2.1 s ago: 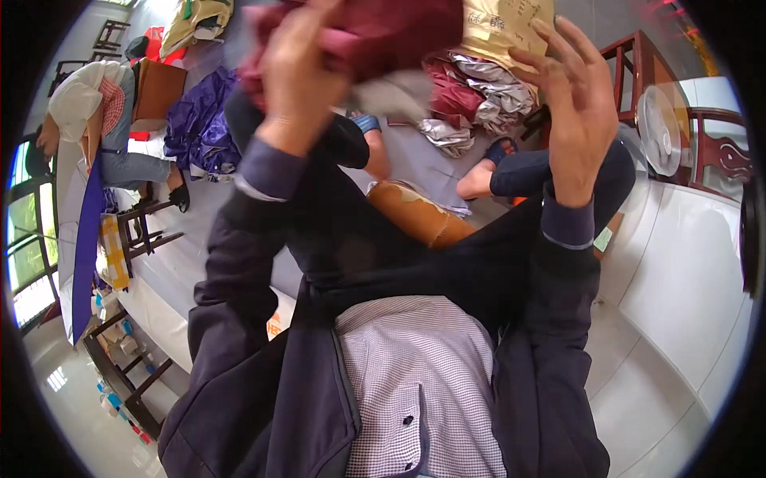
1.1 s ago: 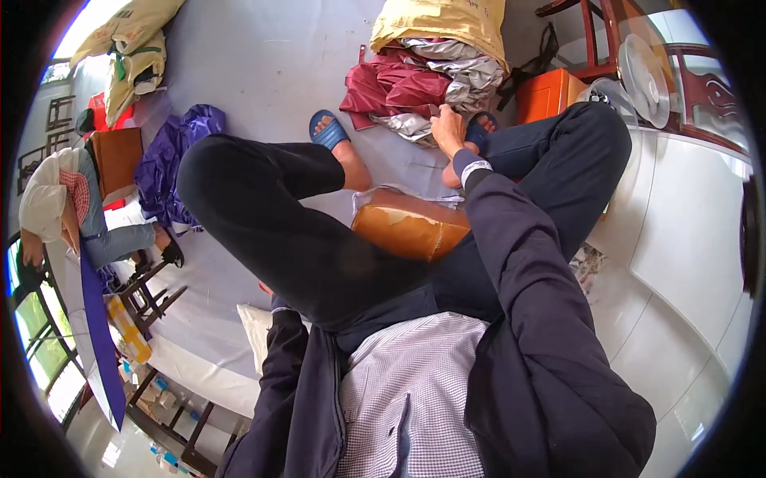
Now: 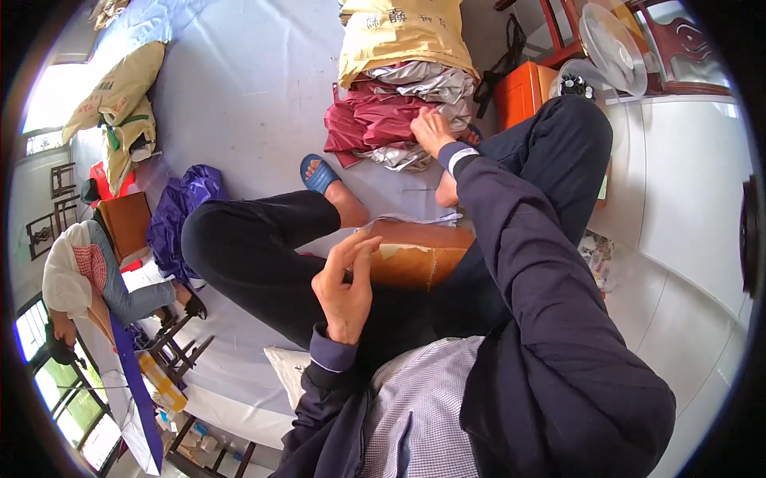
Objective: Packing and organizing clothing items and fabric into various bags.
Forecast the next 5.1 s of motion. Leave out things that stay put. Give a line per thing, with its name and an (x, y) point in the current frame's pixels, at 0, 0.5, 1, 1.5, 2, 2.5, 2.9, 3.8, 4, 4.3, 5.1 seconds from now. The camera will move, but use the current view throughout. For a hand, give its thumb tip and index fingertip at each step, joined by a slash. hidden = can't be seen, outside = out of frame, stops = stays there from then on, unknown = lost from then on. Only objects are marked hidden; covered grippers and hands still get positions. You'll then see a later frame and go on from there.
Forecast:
maroon and silver folding umbrella: (396, 142) (382, 168) (397, 228) (392, 219) (395, 230) (398, 240) (395, 254) (387, 270) (390, 263) (392, 260) (400, 266)
left hand: (363, 249)/(359, 233) (389, 226)/(379, 207) (385, 211)/(388, 201) (380, 220)/(384, 207) (366, 220)/(368, 216) (371, 222)/(375, 207) (356, 230)/(364, 210) (386, 235)/(380, 203) (393, 238)/(380, 202) (395, 236)/(386, 204) (394, 232)/(397, 216)
right hand: (423, 127)/(424, 124) (371, 111)/(376, 106) (393, 163)/(380, 157) (408, 210)/(410, 193) (384, 276)/(372, 253) (455, 203)/(445, 182) (450, 224)/(437, 218) (427, 215)/(431, 198) (407, 227)/(414, 212) (410, 222)/(433, 222) (421, 199)/(432, 205)

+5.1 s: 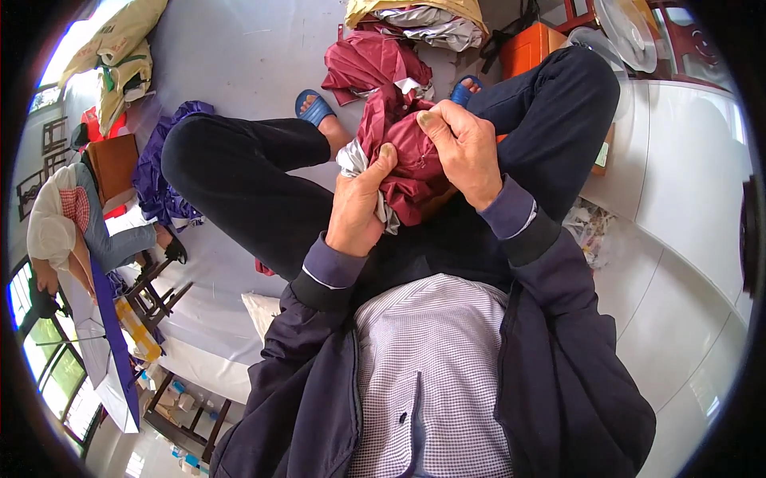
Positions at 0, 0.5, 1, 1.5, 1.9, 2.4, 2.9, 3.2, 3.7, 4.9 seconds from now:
maroon and silver folding umbrella: (397, 153) (401, 156) (404, 158) (402, 157) (406, 160) (408, 163) (410, 165) (408, 152) (400, 154) (408, 143)
left hand: (389, 147)/(393, 134) (389, 151)/(396, 137) (391, 155)/(400, 141) (405, 163)/(400, 137) (404, 169)/(406, 146) (403, 173)/(413, 156) (391, 170)/(393, 148) (378, 163)/(381, 145) (367, 160)/(374, 144) (385, 153)/(390, 141)
right hand: (421, 113)/(431, 125) (414, 116)/(422, 126) (408, 128)/(421, 131) (421, 128)/(431, 133) (419, 128)/(427, 137) (424, 133)/(432, 142) (409, 143)/(419, 142) (589, 99)/(589, 94) (566, 68)/(569, 64) (458, 165)/(460, 157)

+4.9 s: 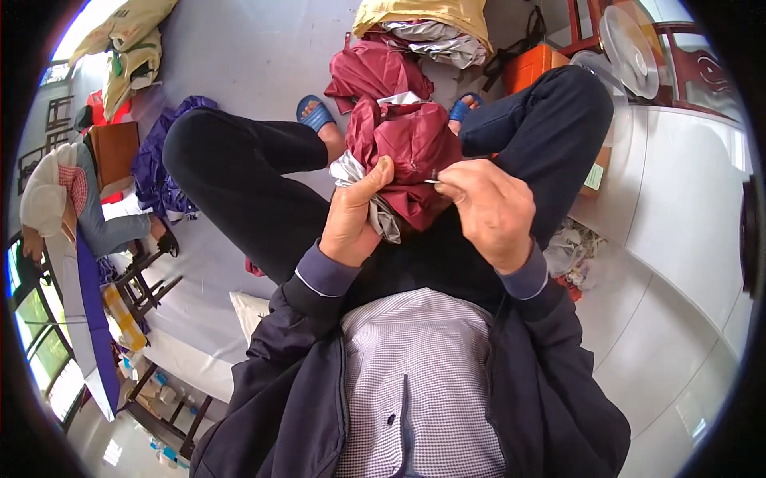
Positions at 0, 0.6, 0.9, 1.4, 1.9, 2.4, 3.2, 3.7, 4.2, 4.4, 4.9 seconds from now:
maroon and silver folding umbrella: (401, 158) (391, 160) (392, 159) (384, 157) (381, 157) (390, 158) (402, 149) (397, 159) (401, 159) stops
small black and silver umbrella cap: (433, 180) (415, 186) (416, 184) (419, 183) (416, 180) hidden hidden hidden hidden hidden hidden
left hand: (377, 166)/(384, 154) (387, 172)/(386, 154) (389, 175)/(387, 153) (399, 178)/(389, 148) (407, 185)/(398, 158) (405, 193)/(403, 168) (387, 185)/(383, 178) (403, 183)/(395, 169) (398, 186)/(386, 156) (393, 187)/(380, 157) (403, 181)/(392, 157)
right hand: (447, 183)/(448, 175) (428, 191)/(428, 180) (425, 188)/(430, 179) (424, 181)/(434, 185) (419, 179)/(435, 171) (417, 181)/(431, 174) (393, 180)/(403, 181) (455, 142)/(466, 146) (630, 47)/(630, 44) (610, 32)/(613, 29) (629, 38)/(629, 40)

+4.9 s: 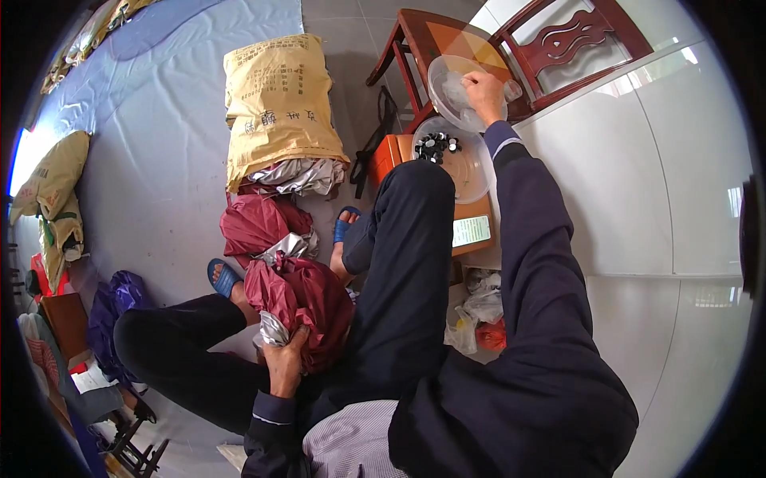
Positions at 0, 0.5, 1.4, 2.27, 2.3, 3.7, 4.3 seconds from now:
maroon and silver folding umbrella: (299, 307) (298, 310) (292, 323) (291, 334) stops
small clear plastic washer: hidden (464, 94) (310, 333) (304, 350) (303, 351) (304, 358) (302, 359)
left hand: (306, 327)/(291, 309) (311, 334)/(297, 317) (323, 368)/(322, 353) (317, 376)/(298, 359) (317, 375)/(298, 359) (314, 381)/(298, 364) (312, 381)/(296, 363)
right hand: (464, 79)/(466, 80) (477, 85)/(473, 84) (308, 320)/(308, 318) (315, 347)/(310, 344) (315, 348)/(310, 344) (321, 363)/(311, 358) (319, 362)/(308, 359)

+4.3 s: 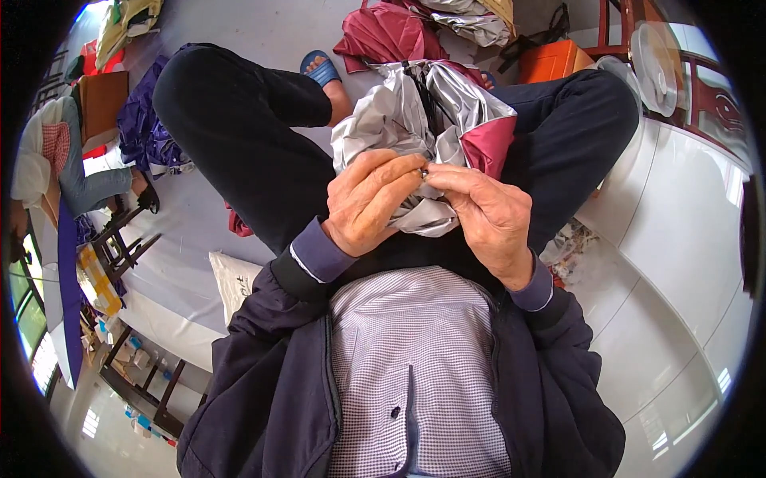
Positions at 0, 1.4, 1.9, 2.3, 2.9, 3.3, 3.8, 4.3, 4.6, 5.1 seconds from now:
maroon and silver folding umbrella: (421, 137) (432, 164) (433, 143) (432, 104) (433, 128) (427, 136) (427, 137) (428, 139) (422, 137) (431, 134)
left hand: (408, 206)/(418, 172) (461, 250)/(488, 230) (434, 226)/(461, 200) (401, 184)/(400, 180) (399, 197)/(408, 182) (391, 215)/(409, 197) (390, 210)/(416, 194) (391, 207)/(419, 195) (390, 198)/(420, 184) (392, 198)/(427, 183)
right hand: (446, 185)/(436, 174) (389, 80)/(398, 74) (423, 52)/(426, 50) (477, 31)/(478, 31) (522, 44)/(503, 40) (500, 54)/(478, 55) (482, 59)/(464, 61) (480, 60)/(459, 62) (481, 59)/(461, 62) (482, 53)/(465, 66)

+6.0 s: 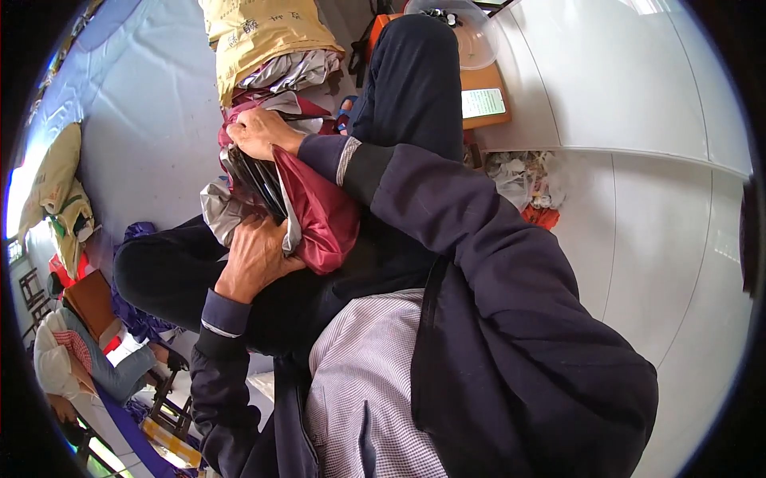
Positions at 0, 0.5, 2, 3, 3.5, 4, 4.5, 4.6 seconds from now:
maroon and silver folding umbrella: (285, 197) (264, 177) (257, 174) (248, 175) (242, 180) (245, 177) stops
left hand: (301, 257)/(286, 223) (256, 193)/(254, 183) (290, 195)/(284, 193) (279, 207)/(266, 223) stops
right hand: (229, 129)/(244, 137) (258, 60)/(262, 65) (278, 192)/(280, 179) (274, 192)/(302, 189) (281, 194)/(299, 215) (284, 196)/(295, 196) (284, 202)/(302, 198) (285, 202)/(305, 204)

